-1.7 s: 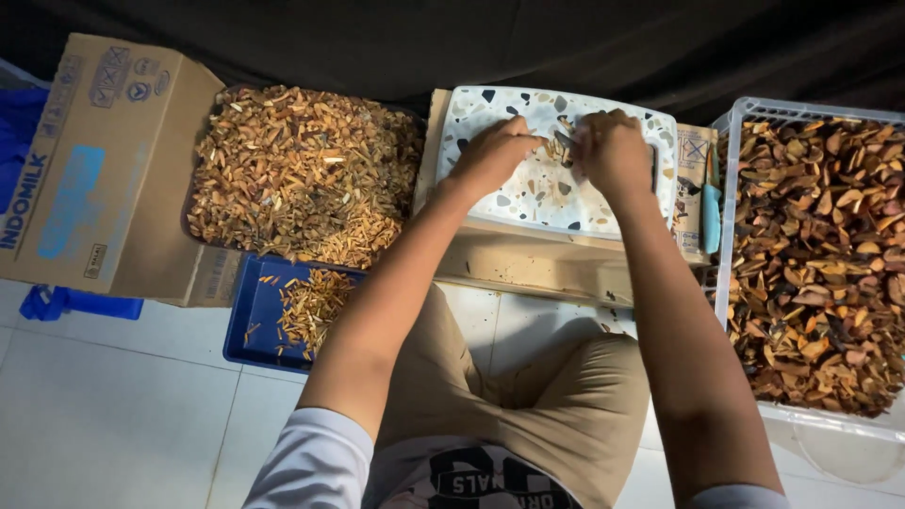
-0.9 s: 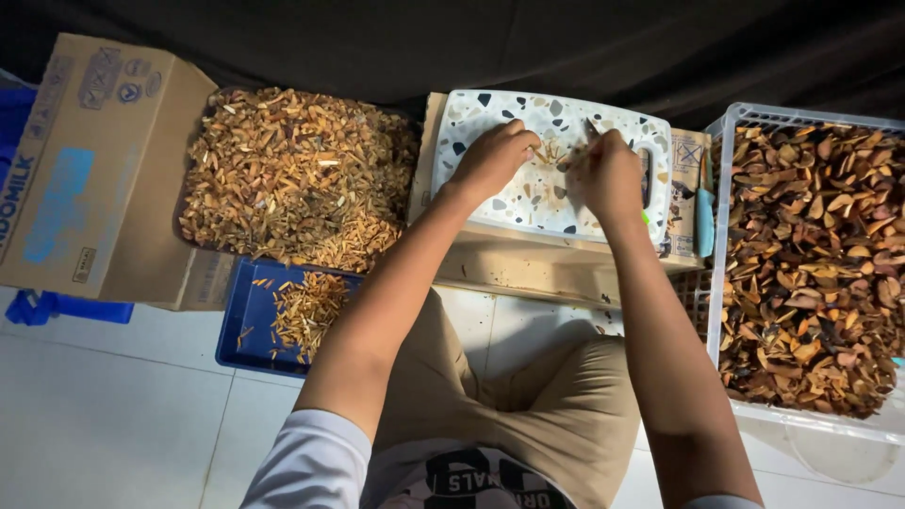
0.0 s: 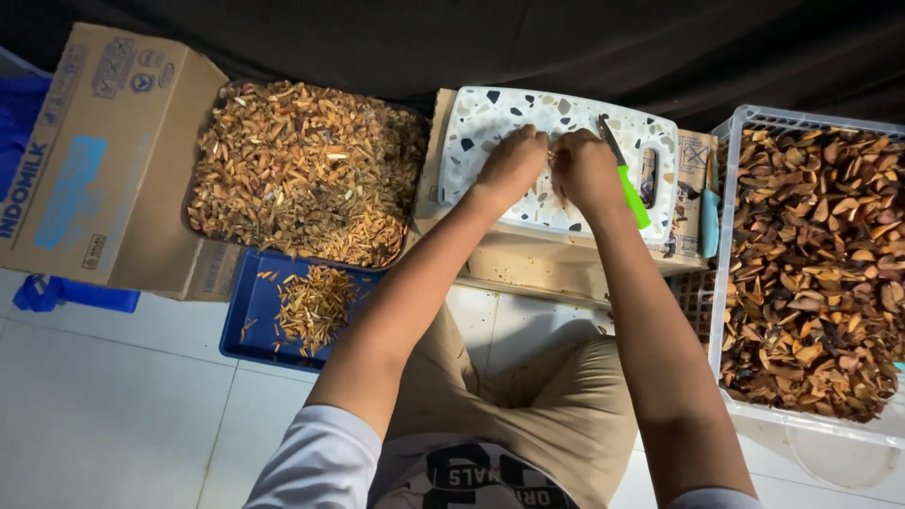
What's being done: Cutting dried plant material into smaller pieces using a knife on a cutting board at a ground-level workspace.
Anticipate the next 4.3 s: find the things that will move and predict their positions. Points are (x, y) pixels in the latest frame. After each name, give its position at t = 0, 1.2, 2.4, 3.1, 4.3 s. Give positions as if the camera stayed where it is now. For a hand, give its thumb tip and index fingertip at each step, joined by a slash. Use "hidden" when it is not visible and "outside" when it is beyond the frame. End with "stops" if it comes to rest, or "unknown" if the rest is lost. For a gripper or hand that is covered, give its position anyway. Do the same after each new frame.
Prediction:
bunch of thin dried plant strips: (552, 156) (343, 253) hidden hidden hidden
small pinch of dried plant slivers: hidden (542, 168) (526, 163) (302, 326) hidden
left hand: (536, 153)/(536, 153) (335, 244)/(335, 239) (521, 169)/(525, 160) (299, 333)/(308, 331) (785, 246)/(789, 229)
right hand: (560, 157)/(556, 151) (336, 247)/(334, 244) (533, 165)/(533, 160) (292, 331)/(305, 321) (888, 283)/(883, 283)

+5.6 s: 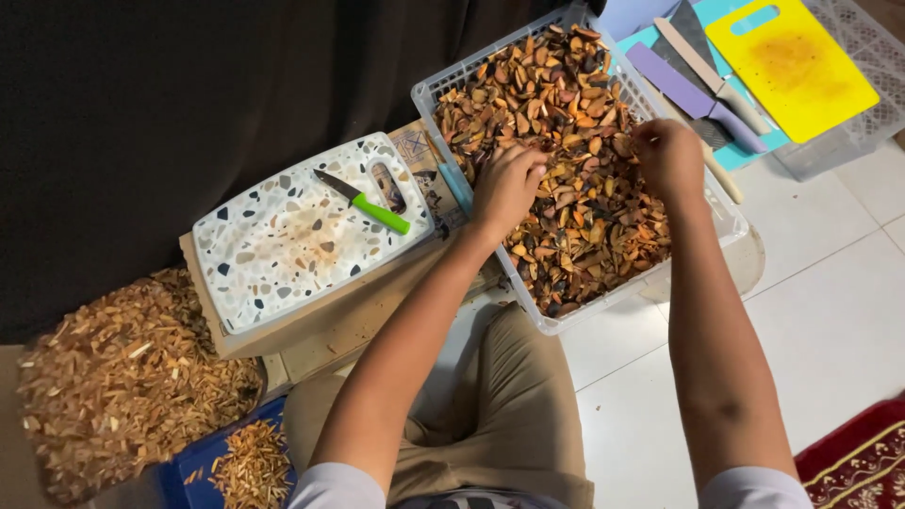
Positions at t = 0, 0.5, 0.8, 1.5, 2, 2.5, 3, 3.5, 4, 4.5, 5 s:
green-handled paring knife: (362, 202) (362, 202) (362, 202) (362, 202) (362, 202) (359, 203) (356, 204) (331, 245) (331, 246) (338, 241) (348, 226)
reddish-brown dried plant piece: hidden hidden hidden hidden (496, 202) (299, 238) (293, 223) (299, 224) stops
left hand: (542, 167)/(545, 160) (538, 176)/(539, 175) (537, 172)/(536, 179) (535, 172)/(536, 174) (488, 215)/(486, 194) (304, 229)/(302, 228) (283, 230)/(281, 214) (302, 231)/(297, 218) (301, 231)/(299, 222) stops
right hand: (631, 141)/(633, 136) (569, 178)/(563, 163) (568, 182)/(568, 168) (572, 189)/(581, 185) (500, 206)/(495, 214) (353, 234)/(358, 226) (348, 234)/(354, 227) (318, 273)/(321, 249) (318, 275)/(319, 250) (328, 270)/(338, 257) (338, 248)/(351, 249)

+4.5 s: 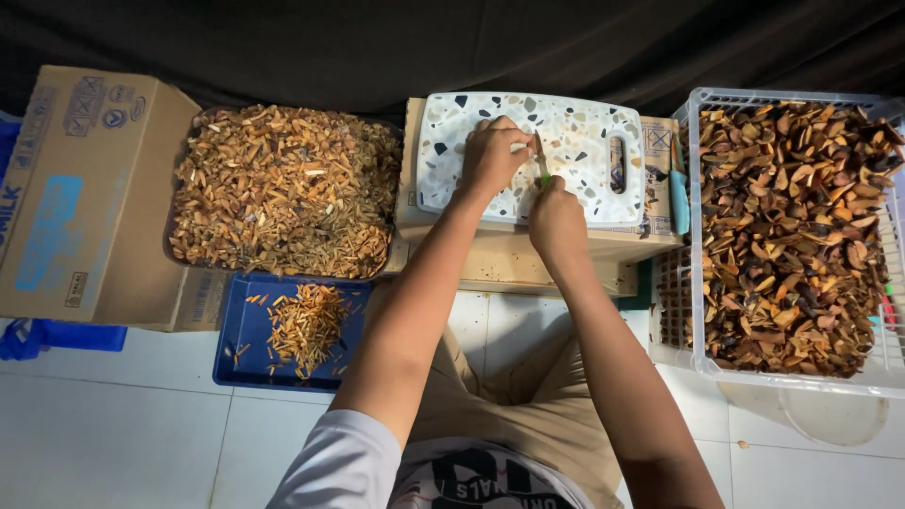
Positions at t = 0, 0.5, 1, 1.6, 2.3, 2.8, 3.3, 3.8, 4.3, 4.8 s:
right hand: (546, 200)/(553, 194) (540, 185)/(547, 193) (546, 208)/(554, 213) (545, 198)/(553, 202) (544, 196)/(551, 202) (540, 196)/(545, 201) (532, 181)/(542, 188) (545, 207)/(553, 213) (544, 201)/(549, 203) (541, 197)/(547, 204)

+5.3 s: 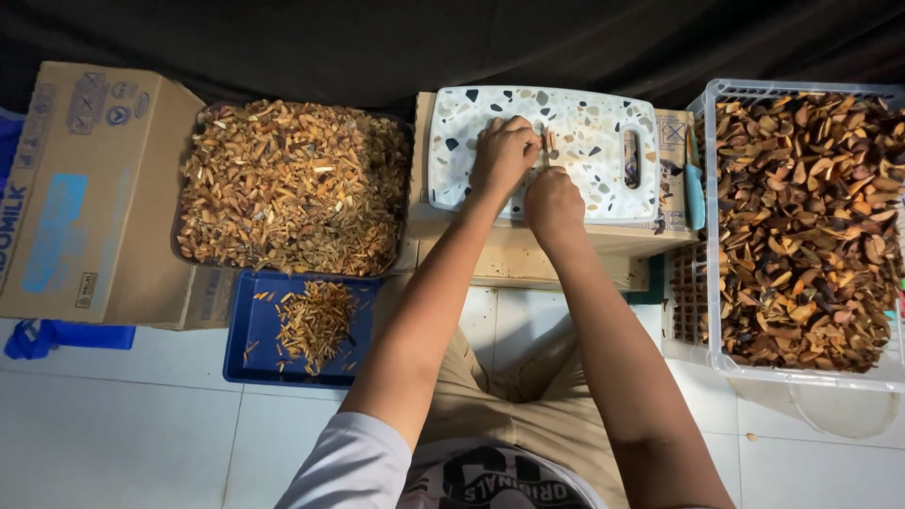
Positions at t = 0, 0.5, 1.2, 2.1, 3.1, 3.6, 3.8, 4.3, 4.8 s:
green-handled paring knife: (547, 165) (555, 186) (598, 150) stops
reddish-brown dried plant piece: (549, 140) (546, 135) (548, 140) (536, 144) (331, 261) (307, 312) (296, 300) hidden hidden
left hand: (534, 145)/(534, 147) (533, 145)/(534, 142) (550, 134)/(546, 142) (526, 148)/(525, 152) (327, 263)/(325, 249) (298, 320)/(298, 316) (284, 329)/(291, 325) (344, 339)/(349, 336) (590, 369)/(594, 314)
right hand: (547, 183)/(551, 189) (559, 211)/(563, 219) (604, 179)/(614, 152) (537, 157)/(546, 149) (330, 258)/(328, 274) (314, 304)/(312, 305) (311, 305)/(306, 300) (339, 345)/(345, 336) (578, 266)/(540, 250)

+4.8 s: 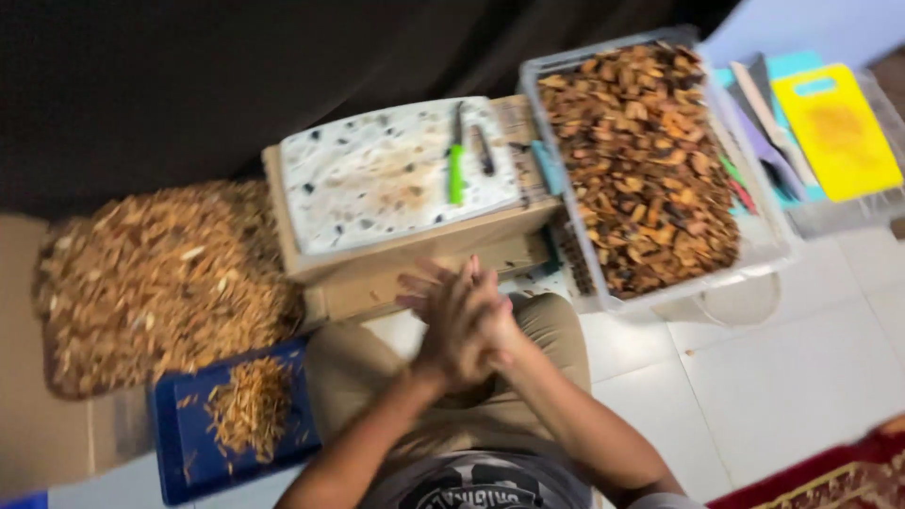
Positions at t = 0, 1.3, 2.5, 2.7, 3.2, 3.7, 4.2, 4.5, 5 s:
green-handled paring knife: (455, 153) (455, 153) (455, 153) (455, 153) (455, 153) (451, 149) (442, 164) (417, 191) (413, 195)
pale orange dried plant piece: hidden (693, 112) (633, 216) (639, 225) (541, 236) (451, 196) (383, 166) stops
left hand: (497, 347)/(486, 294) (641, 151)/(638, 147) (627, 210)/(633, 202) (634, 224)/(641, 212) (538, 239)/(529, 232) (377, 157)/(381, 157) (373, 171)/(377, 161) (378, 174)/(382, 167) (379, 173)/(383, 168)
right hand: (459, 255)/(425, 252) (701, 113)/(696, 113) (629, 215)/(638, 212) (632, 223)/(639, 220) (541, 244)/(544, 244) (434, 185)/(457, 163) (444, 189)/(448, 172) (419, 213)/(421, 199) (416, 218)/(418, 202)

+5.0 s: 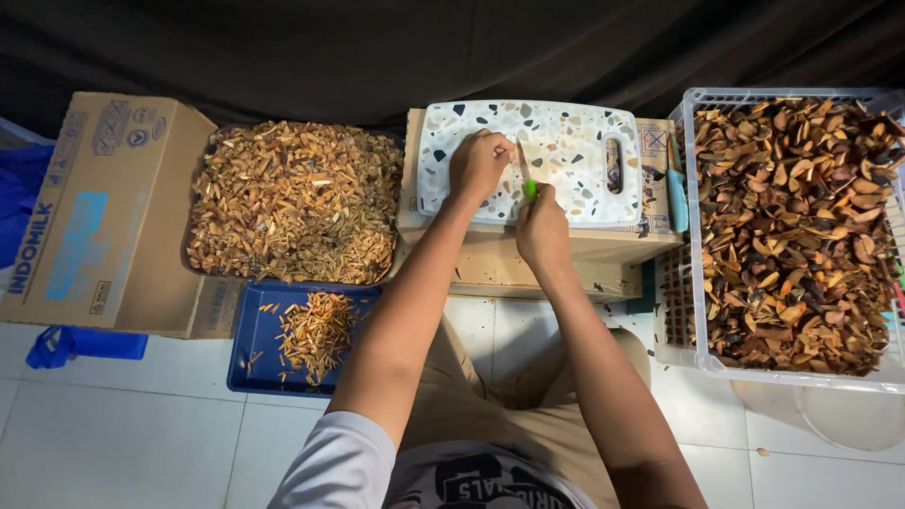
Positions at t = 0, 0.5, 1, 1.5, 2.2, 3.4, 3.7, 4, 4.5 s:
green-handled paring knife: (530, 187) (529, 183) (530, 190) (543, 196) (529, 188) (530, 200) (540, 214) (542, 195) (541, 188)
right hand: (531, 206)/(537, 192) (525, 202)/(534, 207) (529, 210)/(536, 214) (542, 217)/(551, 224) (528, 211)/(538, 212) (531, 223)/(539, 226) (540, 230)/(548, 239) (540, 213)/(549, 219) (542, 206)/(550, 209)

